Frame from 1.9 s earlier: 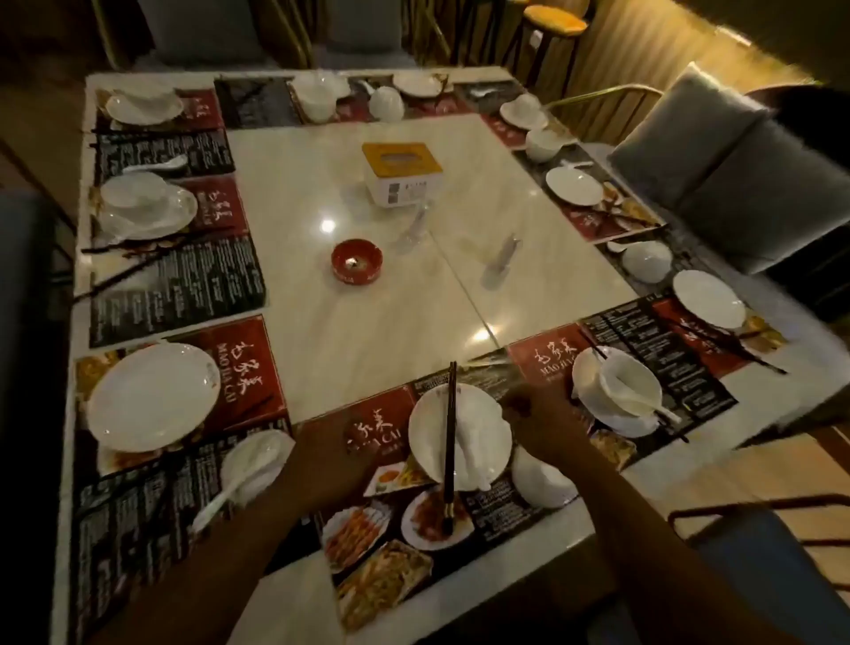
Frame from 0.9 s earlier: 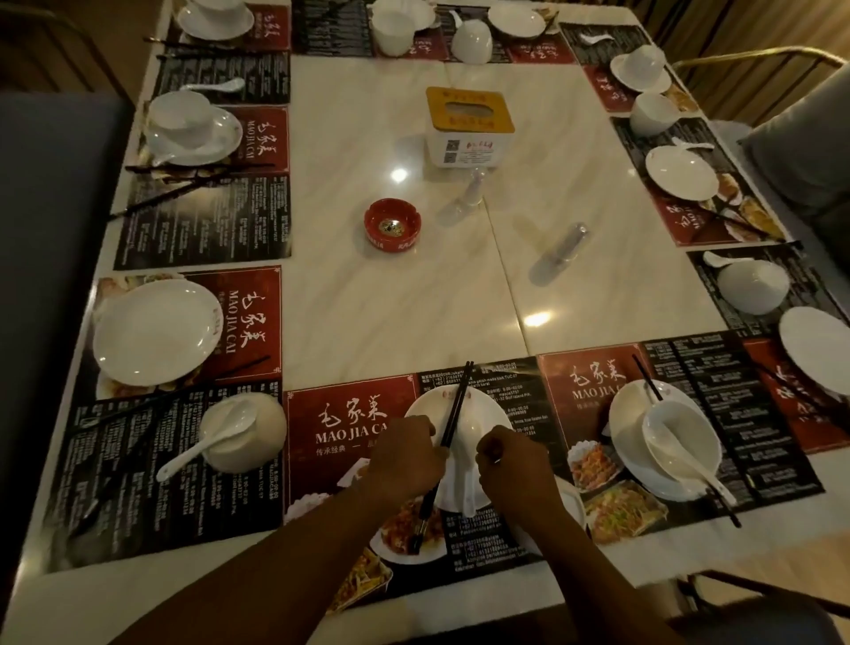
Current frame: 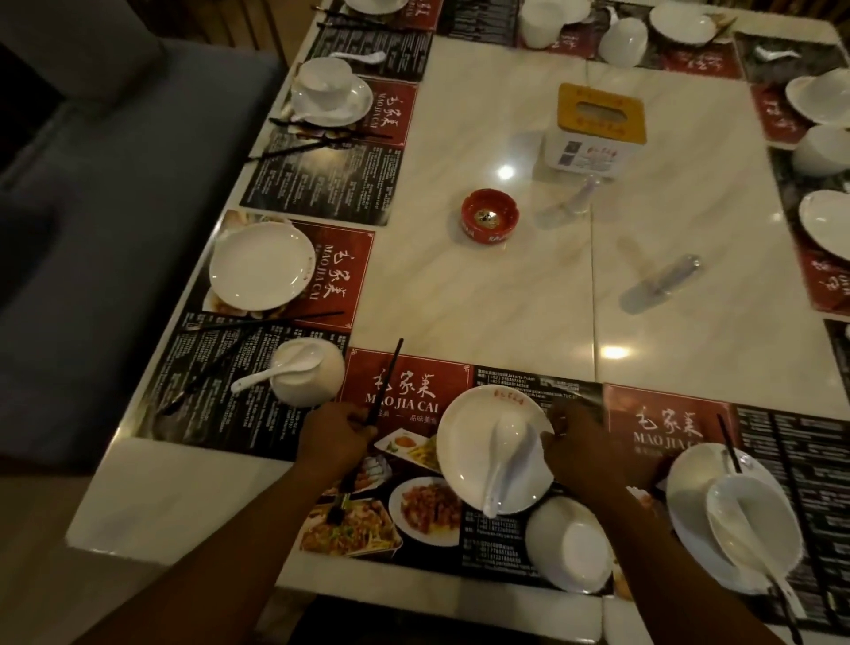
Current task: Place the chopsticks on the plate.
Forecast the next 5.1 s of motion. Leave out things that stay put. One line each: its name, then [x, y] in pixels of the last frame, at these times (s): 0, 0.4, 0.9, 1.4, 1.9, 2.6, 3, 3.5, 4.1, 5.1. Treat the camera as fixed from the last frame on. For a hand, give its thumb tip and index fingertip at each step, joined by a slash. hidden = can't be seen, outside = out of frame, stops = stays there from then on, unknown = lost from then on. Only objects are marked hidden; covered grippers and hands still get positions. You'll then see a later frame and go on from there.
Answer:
white plate: [497, 450] [495, 449] [484, 451] [414, 478] [406, 478] stops
white ceramic spoon: [502, 457] [502, 457] [490, 456] [422, 478] [415, 480] [413, 488] [413, 488] hidden hidden [412, 467]
small white bowl: [568, 544] [568, 544] [568, 544] [568, 544] [568, 544] [565, 538] [557, 491] [540, 433] stops
left hand: [375, 428]/[365, 416] [369, 426]/[357, 405] [430, 438]/[442, 422] [360, 464]/[361, 456] [353, 463]/[350, 459] [451, 439]/[456, 424] [489, 444]/[510, 409] [512, 404]/[521, 399] [505, 421]/[499, 420] [343, 433]/[349, 428]
right hand: [547, 435]/[546, 419] [547, 440]/[550, 416] [538, 441]/[539, 415] [470, 456]/[468, 431] [461, 459]/[461, 437] [528, 572]/[559, 486] [540, 497]/[572, 453] [558, 435]/[548, 417] [560, 415]/[554, 396] [395, 472]/[423, 447]

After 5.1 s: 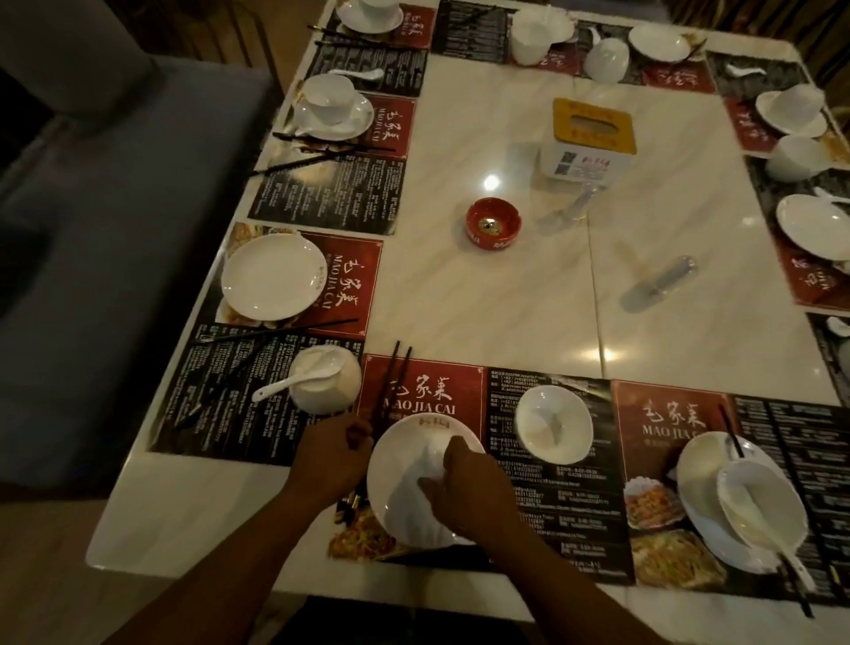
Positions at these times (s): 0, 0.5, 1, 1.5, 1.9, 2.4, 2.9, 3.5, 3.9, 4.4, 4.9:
black chopstick: [379, 431] [379, 431] [379, 431] [379, 431] [379, 431] [379, 431] [379, 431] [379, 431] [379, 431] [383, 420] [433, 424]
white ceramic spoon: [436, 468] [466, 452] [552, 442] [546, 437] stops
left hand: [367, 438]/[372, 432] [405, 423]/[410, 411] [421, 421]/[423, 416] [417, 422]/[418, 406] [417, 429]/[415, 411] [412, 434]/[407, 411] [401, 435]/[398, 413] [360, 441]/[367, 431] [361, 425]/[361, 432] [366, 411]/[359, 432] [377, 421]/[364, 432]
right hand: [420, 474]/[444, 448] [464, 465]/[477, 452] [559, 446]/[565, 455] [551, 441]/[585, 441] [548, 432]/[590, 410] [550, 424]/[573, 418] [578, 422]/[571, 415] [582, 394]/[581, 392] [419, 402]/[415, 400] [387, 397]/[394, 401] [439, 385]/[441, 387]

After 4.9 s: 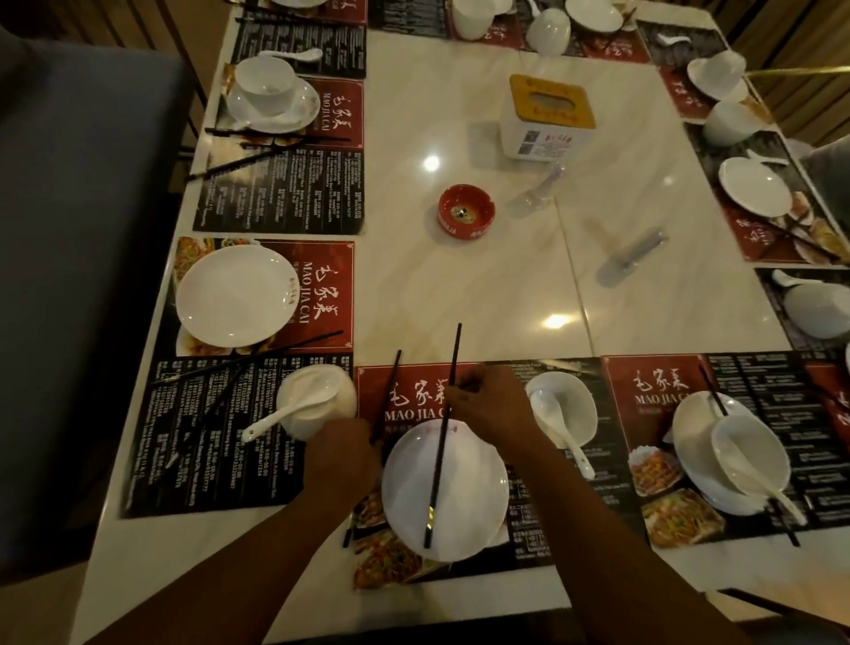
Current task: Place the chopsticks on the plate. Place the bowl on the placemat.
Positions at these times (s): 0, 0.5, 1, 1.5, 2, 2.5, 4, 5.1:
black chopstick: [375, 443] [432, 504] [444, 506] [449, 490] stops
black chopstick: [444, 432] [458, 499] [454, 489] stops
left hand: [381, 437]/[370, 452] [440, 481]/[434, 497] [444, 492]/[447, 497] [447, 489]/[448, 492] [429, 474]/[425, 474] [390, 488]/[390, 470] [492, 407]/[491, 390] [538, 438]/[538, 404]
right hand: [444, 391]/[447, 393] [451, 449]/[455, 459] [452, 471]/[454, 458] [454, 474]/[454, 461] [470, 463]/[473, 454] [504, 485]/[503, 470] [612, 397]/[611, 386] [587, 410]/[576, 393]

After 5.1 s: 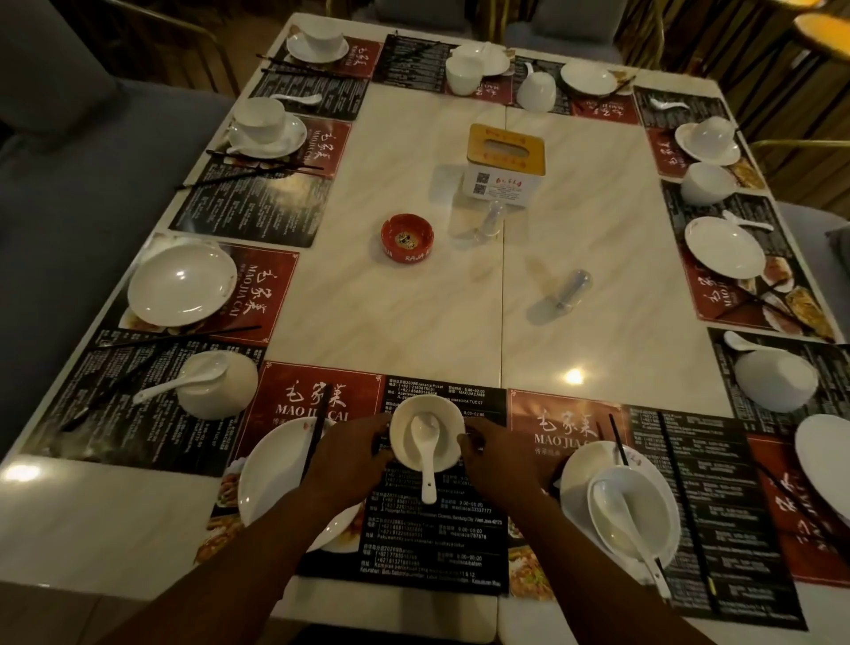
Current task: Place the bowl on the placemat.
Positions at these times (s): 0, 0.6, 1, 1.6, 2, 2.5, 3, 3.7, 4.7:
clear shaker: [493, 221] [493, 221] [493, 221] [493, 221] [493, 221] [493, 221] [490, 271] [483, 281] [483, 281]
red ashtray: [406, 238] [406, 238] [406, 238] [406, 238] [406, 238] [406, 238] [406, 238] [406, 238] [485, 231]
left hand: [399, 450]/[407, 418] [404, 450]/[411, 416] [393, 438]/[405, 419] [401, 374]/[404, 353] [414, 316]/[405, 290] [398, 282]/[377, 248] [396, 286]/[373, 250] [392, 272]/[365, 238] [408, 267]/[393, 230]
right hand: [461, 434]/[459, 417] [465, 437]/[462, 422] [468, 435]/[468, 423] [534, 364]/[531, 358] [505, 278]/[509, 272] [472, 232]/[496, 219] [475, 283]/[492, 265] [515, 267]/[507, 235] [470, 255]/[484, 211]

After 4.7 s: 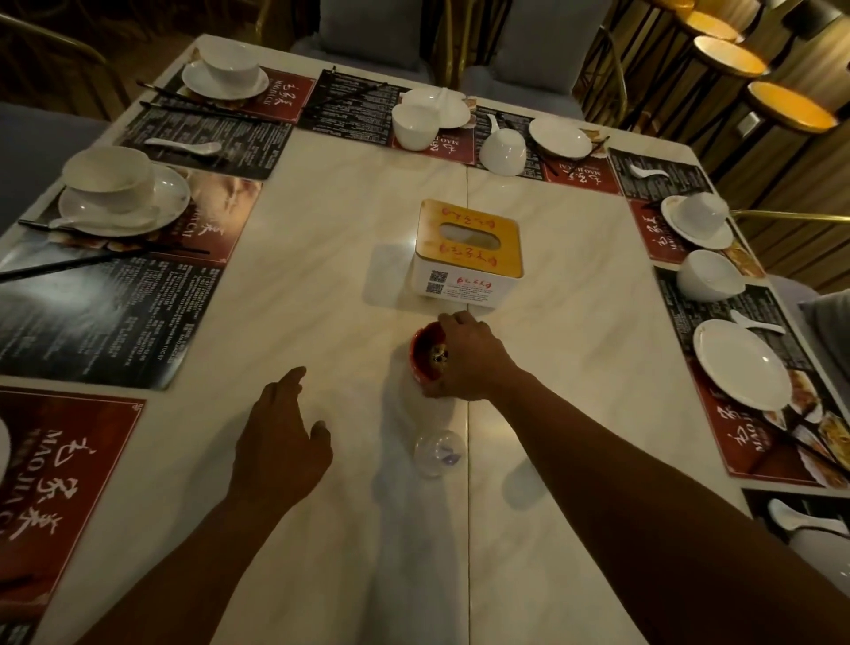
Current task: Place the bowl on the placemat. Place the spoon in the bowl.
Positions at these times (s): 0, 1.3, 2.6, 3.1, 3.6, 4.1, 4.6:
clear shaker: hidden [557, 459] [507, 445] stops
left hand: [323, 424]/[299, 366] [439, 481]/[417, 429] [437, 465]/[416, 425] [412, 481]/[389, 432] [495, 640]/[483, 580] outside outside
right hand: [420, 394]/[439, 322] [538, 485]/[551, 446] [488, 471]/[504, 435] [522, 493]/[522, 459] [644, 602]/[634, 570] outside outside

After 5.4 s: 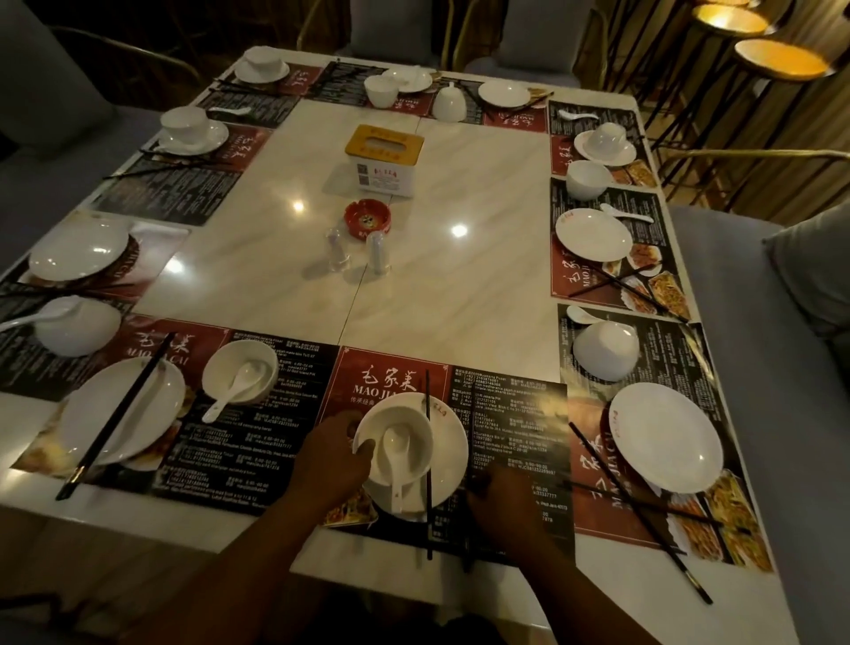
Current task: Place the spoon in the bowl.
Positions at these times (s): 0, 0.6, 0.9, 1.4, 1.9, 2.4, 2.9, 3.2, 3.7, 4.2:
small white bowl: [393, 446] [399, 445] [474, 416] [532, 412] stops
white ceramic spoon: [397, 459] [401, 460] [472, 431] [527, 424] stops
black chopstick: [429, 459] [429, 459] [429, 459] [429, 459] [429, 459] [429, 459] [429, 459] [431, 460] [494, 466] [493, 467]
left hand: [375, 441]/[369, 418] [369, 425]/[374, 415] [382, 409]/[387, 399] [414, 417]/[413, 402] [420, 422]/[417, 407] [413, 430]/[406, 422] [367, 431]/[362, 422] [365, 428]/[361, 415] [370, 426]/[370, 418] [362, 426]/[381, 402]
right hand: [466, 488]/[471, 489] [424, 446]/[429, 433] [503, 426]/[502, 420] [559, 424]/[558, 422] [557, 420]/[561, 419] [494, 499]/[497, 510] [465, 474]/[466, 480] [415, 499]/[437, 485] [484, 511]/[485, 503] [445, 482]/[457, 479]

